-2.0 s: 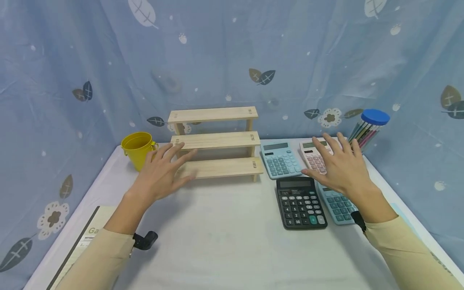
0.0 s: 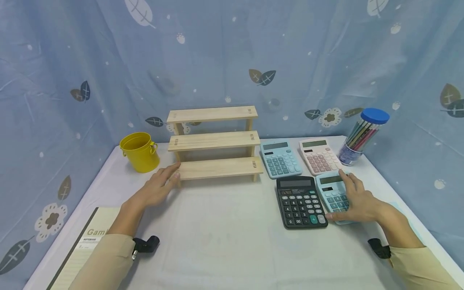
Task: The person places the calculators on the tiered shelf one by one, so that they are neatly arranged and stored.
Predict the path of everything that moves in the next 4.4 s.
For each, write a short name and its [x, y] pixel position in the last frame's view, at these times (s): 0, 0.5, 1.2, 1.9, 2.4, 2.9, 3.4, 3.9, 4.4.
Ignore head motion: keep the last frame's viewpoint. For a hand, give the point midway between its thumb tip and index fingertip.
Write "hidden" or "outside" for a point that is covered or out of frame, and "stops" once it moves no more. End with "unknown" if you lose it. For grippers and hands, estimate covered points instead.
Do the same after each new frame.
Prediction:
light blue calculator: [336, 197] [337, 197] [327, 179] [296, 146] [273, 123] [243, 117] [210, 111] [198, 111] [196, 110]
right hand: [338, 193] [338, 193] [332, 173] [299, 139] [278, 117] [246, 111] [215, 102] [200, 107] [192, 111]

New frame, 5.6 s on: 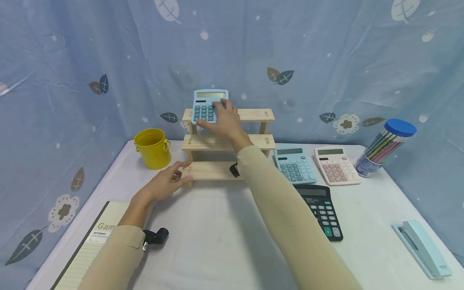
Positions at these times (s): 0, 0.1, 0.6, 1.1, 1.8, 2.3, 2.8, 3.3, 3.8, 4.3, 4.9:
black calculator: [321, 212] [321, 212] [321, 212] [321, 212] [321, 212] [321, 212] [321, 212] [321, 212] [311, 212] [312, 211] [314, 207]
right hand: [206, 111] [206, 111] [209, 110] [224, 116] [262, 137] [282, 156] [293, 174] [304, 189] [305, 202] [307, 210] [316, 209]

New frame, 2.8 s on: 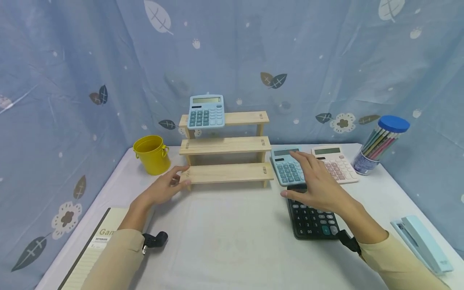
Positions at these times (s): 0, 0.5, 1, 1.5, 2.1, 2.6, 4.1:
black calculator: [312, 214] [312, 214] [308, 208] [309, 209] [310, 205] [311, 192] [276, 132]
right hand: [288, 173] [299, 188] [301, 202] [304, 209] [312, 208] [316, 192] [277, 132]

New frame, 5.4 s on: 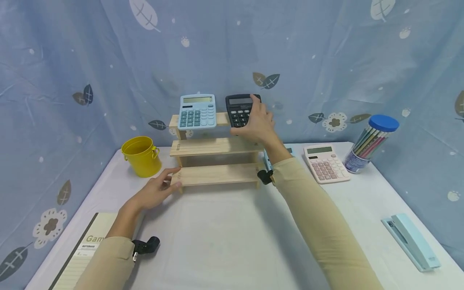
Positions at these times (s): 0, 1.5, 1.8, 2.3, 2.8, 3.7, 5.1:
black calculator: [244, 112] [233, 110] stops
right hand: [241, 110] [232, 115] [232, 113] [250, 117] [262, 126] [294, 140] [316, 155]

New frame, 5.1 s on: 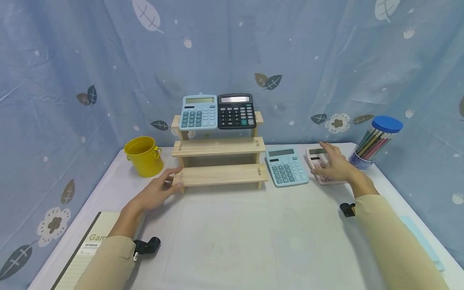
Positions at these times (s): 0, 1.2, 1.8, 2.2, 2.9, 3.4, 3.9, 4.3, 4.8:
pink calculator: [323, 164] [322, 165] [321, 157] [313, 151] [299, 149] [283, 148] [265, 150] [255, 150] [236, 150]
right hand: [318, 156] [322, 160] [321, 151] [314, 146] [300, 143] [284, 144] [267, 145] [256, 146] [236, 145]

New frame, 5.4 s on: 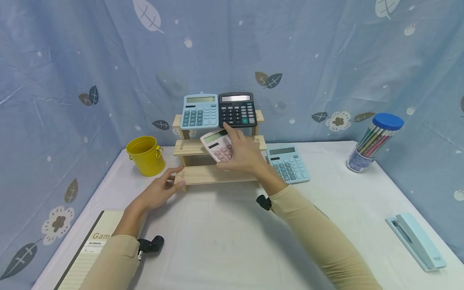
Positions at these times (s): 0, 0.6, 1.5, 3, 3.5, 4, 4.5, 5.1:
pink calculator: [222, 148] [211, 146] [200, 145] stops
right hand: [221, 143] [208, 141] [202, 143] [209, 150] [230, 153] [252, 154] [271, 159] [279, 159]

